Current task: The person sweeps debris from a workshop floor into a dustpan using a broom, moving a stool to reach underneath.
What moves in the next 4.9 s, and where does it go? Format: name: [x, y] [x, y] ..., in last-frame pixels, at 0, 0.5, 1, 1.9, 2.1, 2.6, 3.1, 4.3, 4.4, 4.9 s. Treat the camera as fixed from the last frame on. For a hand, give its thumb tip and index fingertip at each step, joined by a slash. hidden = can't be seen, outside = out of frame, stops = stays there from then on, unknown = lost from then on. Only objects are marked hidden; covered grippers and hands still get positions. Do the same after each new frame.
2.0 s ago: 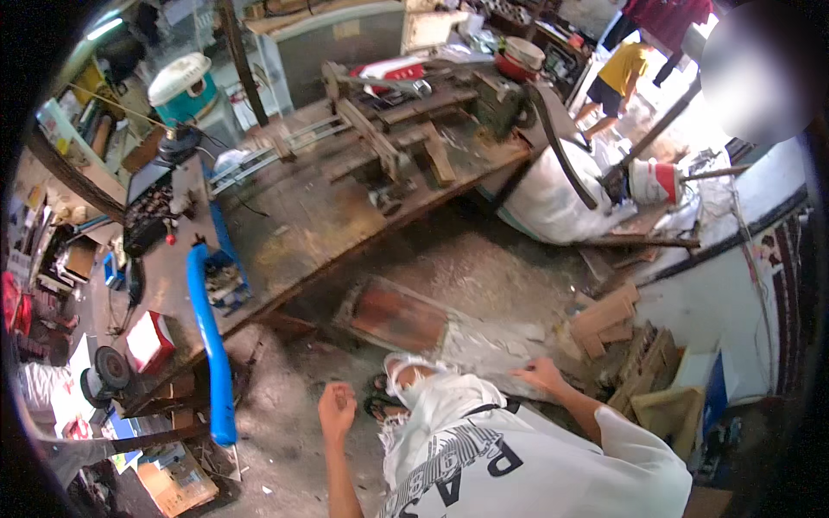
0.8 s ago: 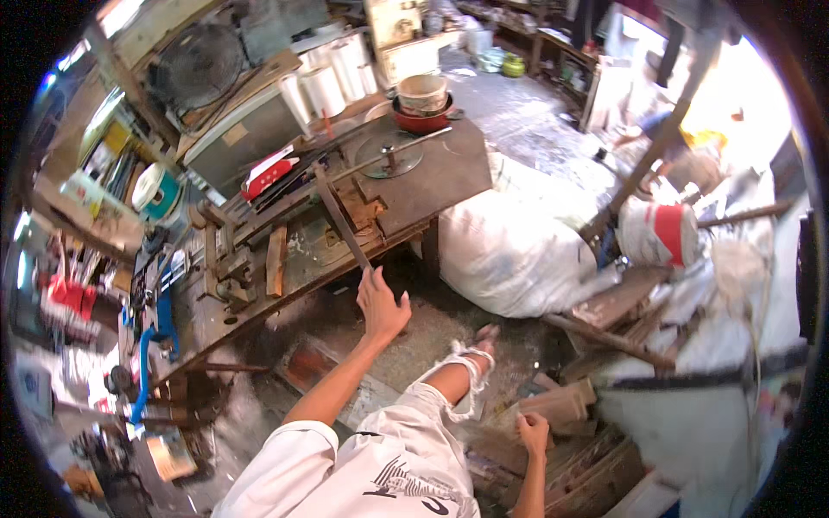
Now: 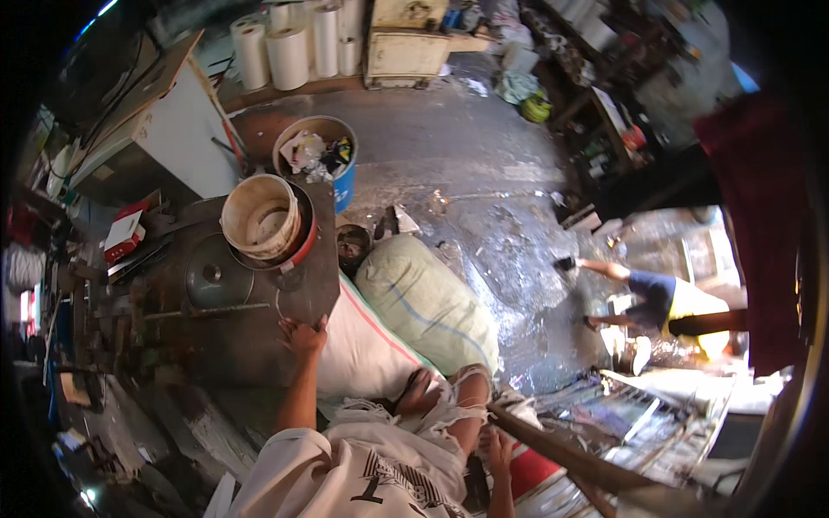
red dustpan with long orange handle: [238, 149] [238, 149] [238, 149] [427, 321] [469, 321] [535, 404] [500, 277] [397, 229] [395, 232] [367, 224]
broom with green head, multicolored bristles and gray handle: hidden [287, 125] [287, 125] [287, 125] [481, 326] [533, 449] [608, 453] [526, 258] [531, 259] [505, 308]
left hand: [325, 321]/[288, 318] [301, 381]/[278, 356] [335, 440]/[324, 428] [483, 310]/[470, 277] [523, 355]/[526, 341] [522, 425]/[531, 413] [99, 296]/[168, 350] [245, 144]/[275, 202] [226, 205]/[261, 240] [126, 309]/[169, 355]
right hand: [492, 436]/[486, 433] [520, 425]/[518, 421] [588, 414]/[587, 408] [496, 332]/[491, 334] [533, 315]/[527, 320] [625, 454]/[626, 456] [742, 375]/[732, 379] [622, 265]/[624, 258] [645, 291]/[638, 280] [531, 374]/[544, 347]

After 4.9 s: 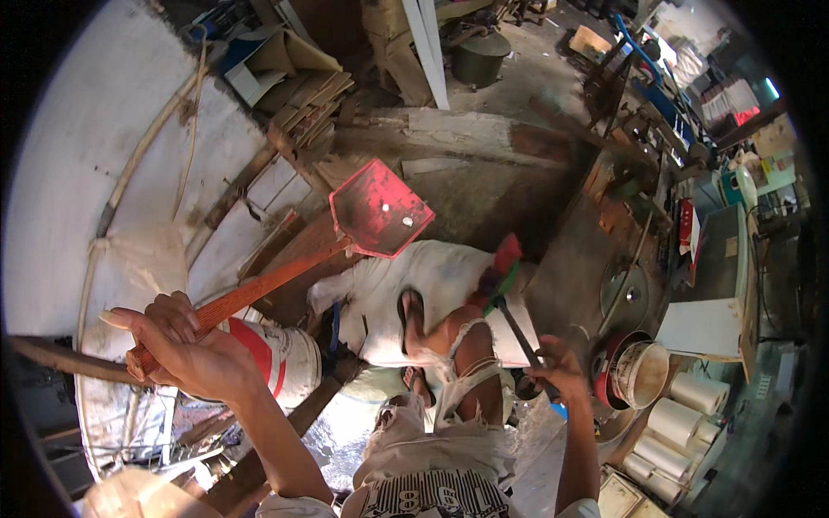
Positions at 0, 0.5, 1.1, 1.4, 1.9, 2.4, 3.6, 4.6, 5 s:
red dustpan with long orange handle: [363, 223] [358, 285] [335, 327] [362, 365] [377, 317] [395, 248] [377, 174] [360, 158] [355, 153]
broom with green head, multicolored bristles and gray handle: [503, 306] [491, 424] [446, 333] [455, 346] [466, 331] [417, 171] [406, 128] [378, 99] [370, 123]
left hand: [121, 315]/[165, 360] [174, 333]/[205, 363] [223, 306]/[235, 325] [292, 381]/[301, 402] [323, 281]/[334, 299] [389, 216]/[388, 230] [389, 131]/[385, 133] [361, 108]/[356, 106] [360, 107]/[356, 107]
right hand: [530, 371]/[543, 344] [513, 456]/[519, 464] [498, 419]/[500, 410] [497, 416]/[495, 425] [483, 379]/[488, 392] [436, 217]/[440, 223] [431, 153]/[433, 157] [395, 120]/[397, 122] [393, 144]/[392, 140]

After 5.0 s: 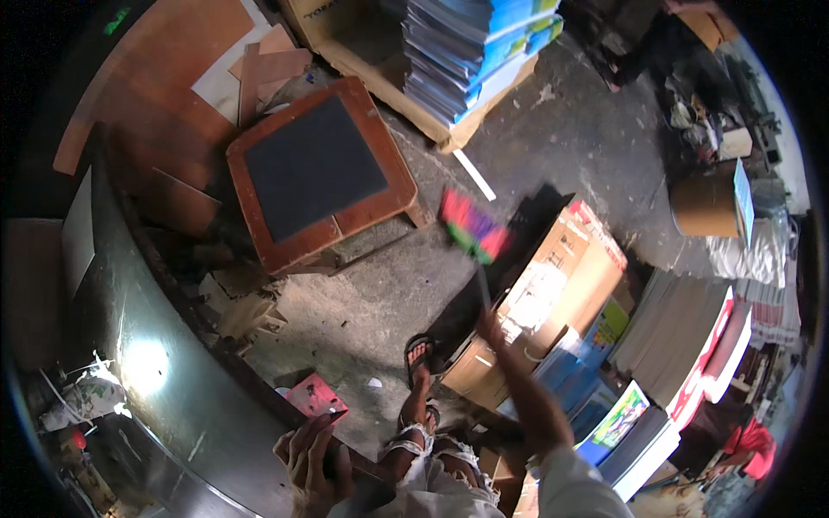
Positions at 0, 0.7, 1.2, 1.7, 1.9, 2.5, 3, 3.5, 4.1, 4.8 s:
red dustpan with long orange handle: [315, 398] [324, 406] [321, 409] [307, 387] [294, 378] [294, 378] [294, 378] [294, 378] hidden hidden
broom with green head, multicolored bristles and gray handle: [477, 253] [471, 290] [445, 355] [522, 218] [490, 201] [434, 114] [380, 131] [334, 99] [293, 132] [228, 124]
wooden stool with black seat pad: [326, 181] [326, 181] [326, 181] [326, 181] [326, 181] [333, 193] [417, 249] [463, 296] [456, 311] [477, 302]
left hand: [341, 448]/[334, 428] [325, 448]/[319, 431] [330, 445]/[315, 427] [332, 418]/[310, 399] [315, 231]/[291, 225] [245, 194]/[244, 201] [395, 324]/[392, 339] [484, 371]/[502, 360] [502, 387]/[490, 406] [492, 424]/[486, 403]
right hand: [486, 313]/[490, 307] [475, 361]/[477, 362] [471, 447]/[470, 445] [529, 288]/[531, 284] [485, 245]/[489, 244] [477, 142]/[486, 145] [415, 150]/[416, 143] [388, 84]/[388, 83] [367, 85]/[367, 88] [282, 82]/[285, 80]

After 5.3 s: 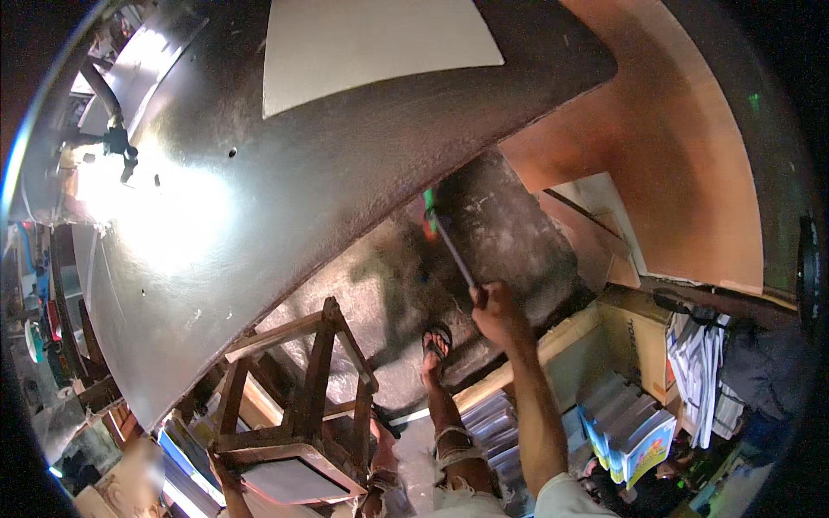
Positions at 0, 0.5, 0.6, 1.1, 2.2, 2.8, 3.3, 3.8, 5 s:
broom with green head, multicolored bristles and gray handle: [438, 227] [401, 242] [394, 245] [369, 256] [309, 291] [260, 325] [440, 345] [314, 335] [660, 380]
wooden stool with black seat pad: [298, 418] [301, 417] [308, 413] [311, 411] [304, 433] [279, 447] [270, 459] [300, 442] [460, 449]
left hand: [211, 448]/[222, 438] [216, 459]/[219, 448] [218, 455]/[223, 444] [215, 459]/[223, 452] [254, 479]/[257, 477] [251, 491]/[254, 486] [249, 479]/[252, 473] [271, 489]/[259, 472] [511, 425]/[496, 383]
right hand: [472, 292]/[481, 288] [424, 209]/[433, 204] [420, 195]/[430, 190] [343, 322]/[349, 314] [323, 322]/[319, 306] [261, 340]/[269, 342] [460, 417]/[469, 408] [367, 384]/[379, 389] outside

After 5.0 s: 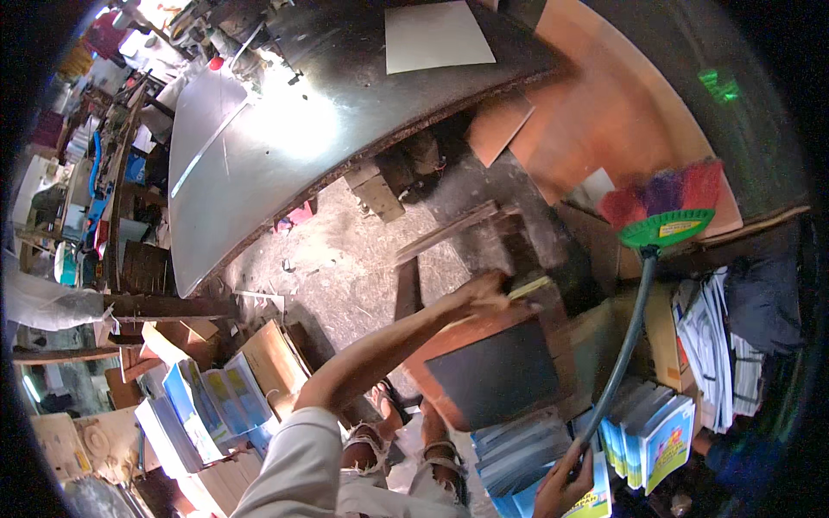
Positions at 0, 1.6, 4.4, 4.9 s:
broom with green head, multicolored bristles and gray handle: [649, 259] [319, 329] [195, 331] [190, 276]
wooden stool with black seat pad: [484, 339] [405, 276] hidden hidden
left hand: [529, 311]/[515, 289] [221, 378]/[214, 371] unknown
right hand: [580, 447]/[578, 445] [343, 337]/[350, 345] [199, 317]/[200, 314] [197, 269]/[202, 261]

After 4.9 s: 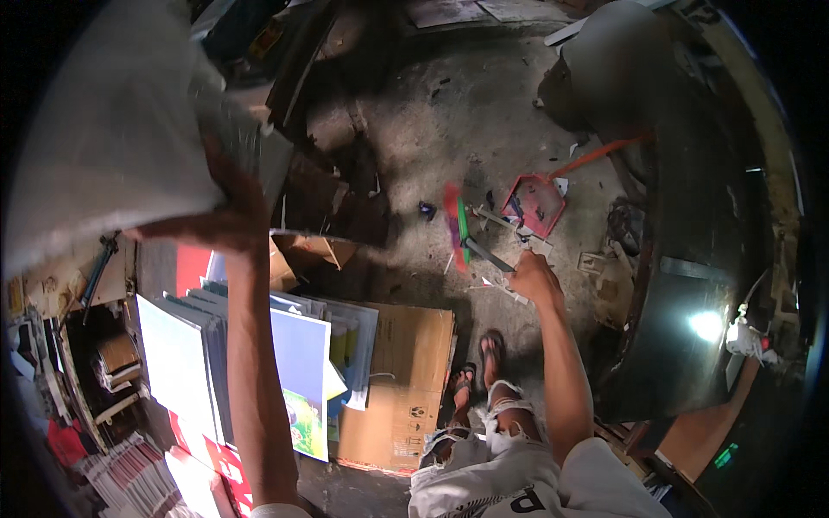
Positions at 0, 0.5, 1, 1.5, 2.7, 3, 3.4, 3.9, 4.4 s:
broom with green head, multicolored bristles and gray handle: [466, 242] [365, 159] [390, 176] [390, 180] [438, 94] [344, 68] [450, 78] [456, 51] [488, 39]
left hand: [213, 137]/[108, 227] [214, 236]/[146, 272] [219, 297]/[162, 333] [219, 341]/[169, 381] [391, 163]/[384, 163] [396, 139]/[390, 132] [400, 2]/outside outside unknown
right hand: [510, 269]/[521, 265] [427, 190]/[429, 192] [458, 211]/[458, 211] [471, 201]/[471, 203] [483, 126]/[484, 130] [398, 101]/[397, 102] [487, 110]/[487, 115] [466, 82]/[465, 88] [490, 69]/[490, 76]

